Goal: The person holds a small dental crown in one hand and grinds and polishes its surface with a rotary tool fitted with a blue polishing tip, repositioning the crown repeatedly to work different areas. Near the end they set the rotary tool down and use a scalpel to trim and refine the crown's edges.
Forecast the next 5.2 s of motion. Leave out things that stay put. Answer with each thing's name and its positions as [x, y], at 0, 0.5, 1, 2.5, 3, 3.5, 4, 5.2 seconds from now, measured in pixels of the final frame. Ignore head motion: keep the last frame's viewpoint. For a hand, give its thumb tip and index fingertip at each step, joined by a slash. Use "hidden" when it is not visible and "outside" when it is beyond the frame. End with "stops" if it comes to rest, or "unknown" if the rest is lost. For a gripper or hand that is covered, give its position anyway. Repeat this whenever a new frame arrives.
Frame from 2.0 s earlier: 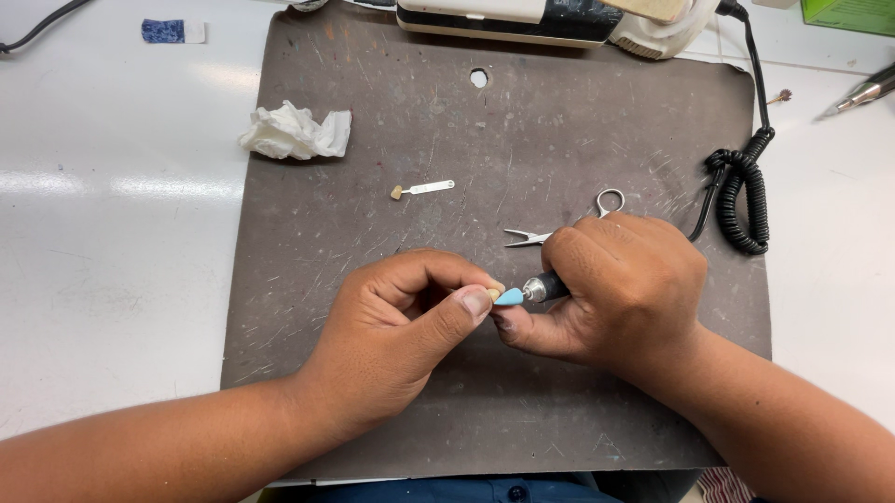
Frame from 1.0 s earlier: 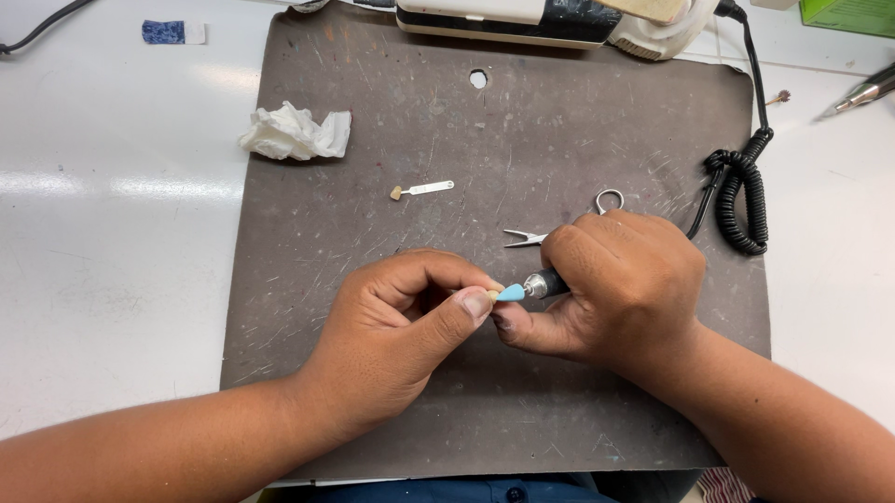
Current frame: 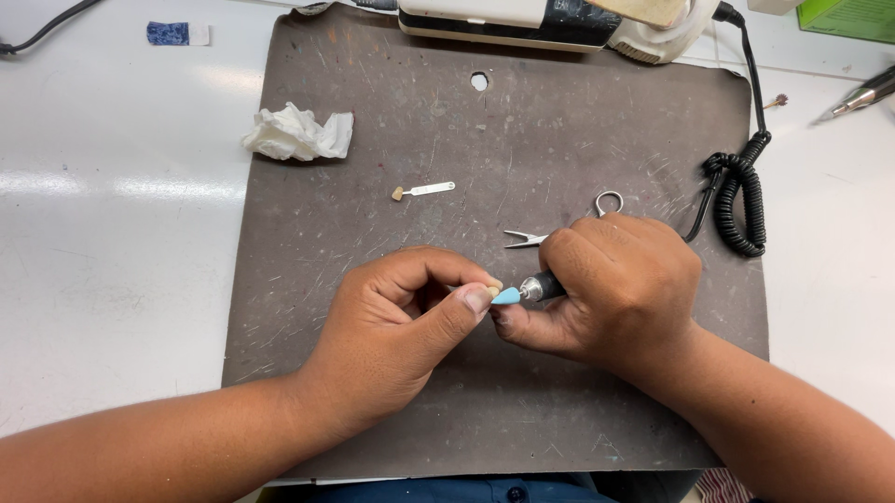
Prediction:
small dental crown: [492, 291] [498, 295] [503, 300] [507, 321] [503, 309] [526, 384] [520, 368] [403, 221]
black rotary tool with blue polishing tip: [551, 285] [563, 333] [586, 322] [598, 286] [618, 189] [610, 165] [605, 171] [601, 143]
left hand: [481, 300]/[494, 299] [481, 291]/[502, 297] [495, 314]/[508, 306] [501, 333]/[514, 318] [500, 324]/[511, 310] [516, 397]/[528, 381] [514, 379]/[531, 366] [403, 230]/[412, 239]
right hand: [483, 293]/[566, 281] [496, 302]/[508, 280] [511, 307]/[534, 279] [519, 321]/[597, 278] [614, 202]/[656, 173] [597, 185]/[646, 168] [593, 187]/[641, 171] [597, 165]/[605, 120]

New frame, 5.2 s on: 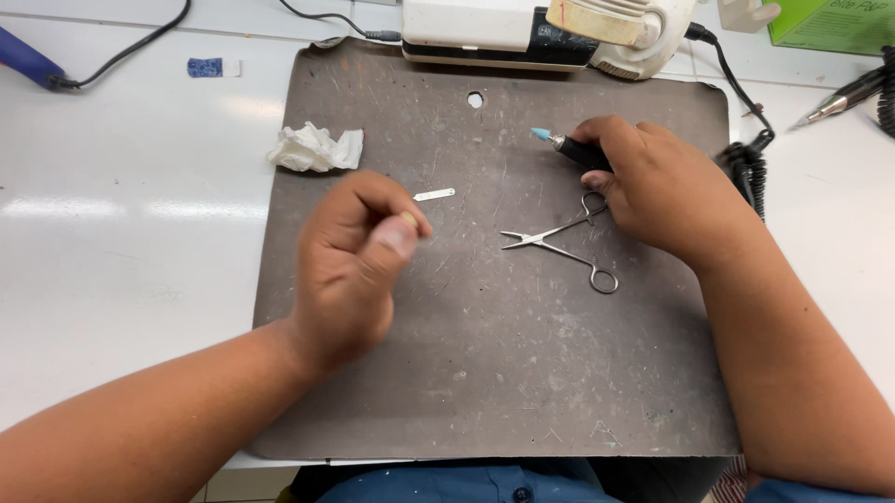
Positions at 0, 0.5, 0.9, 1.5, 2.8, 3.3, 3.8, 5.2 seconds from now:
black rotary tool with blue polishing tip: [587, 154] [583, 147] [586, 134] [615, 149] stops
silver-handled scalpel: hidden hidden hidden hidden outside outside outside [550, 162]
left hand: [409, 227]/[417, 236] [492, 274]/[490, 270] [503, 272]/[500, 262] [519, 242]/[525, 223] outside outside outside [455, 203]/[478, 200]
right hand: [586, 174]/[591, 133] [585, 162]/[573, 133] [577, 151]/[572, 114] [543, 225]/[535, 177] [419, 132]/[422, 126] [243, 178]/[241, 167] [258, 191]/[255, 176] [475, 231]/[453, 206]

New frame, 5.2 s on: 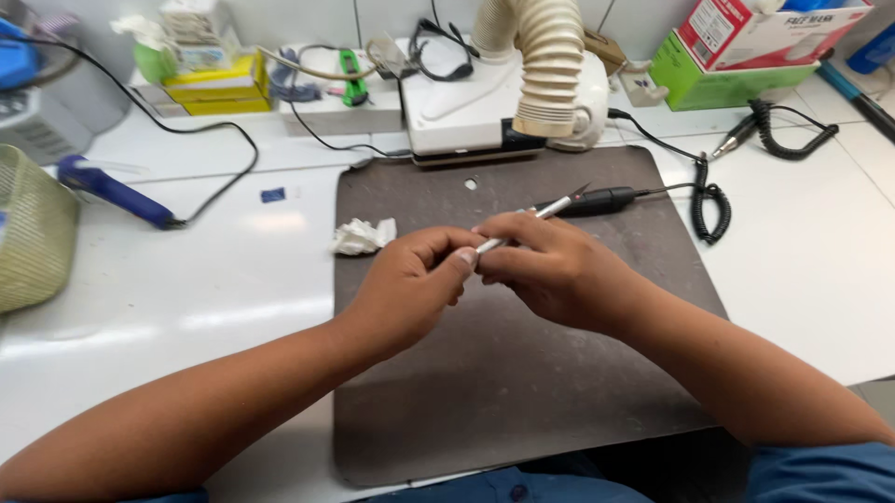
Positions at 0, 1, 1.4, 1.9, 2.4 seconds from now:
small dental crown: hidden [492, 291] [488, 297] [481, 302] [475, 297]
silver-handled scalpel: [531, 221] [603, 250] [594, 229] [589, 298] [583, 293]
left hand: [474, 259]/[488, 255] [489, 297]/[491, 291] [487, 307]/[477, 298] [481, 316]/[467, 303] [476, 309]/[465, 294]
right hand: [490, 276]/[474, 260] [603, 270]/[615, 232] [605, 248]/[577, 231] [538, 312]/[534, 288] [534, 304]/[537, 282]

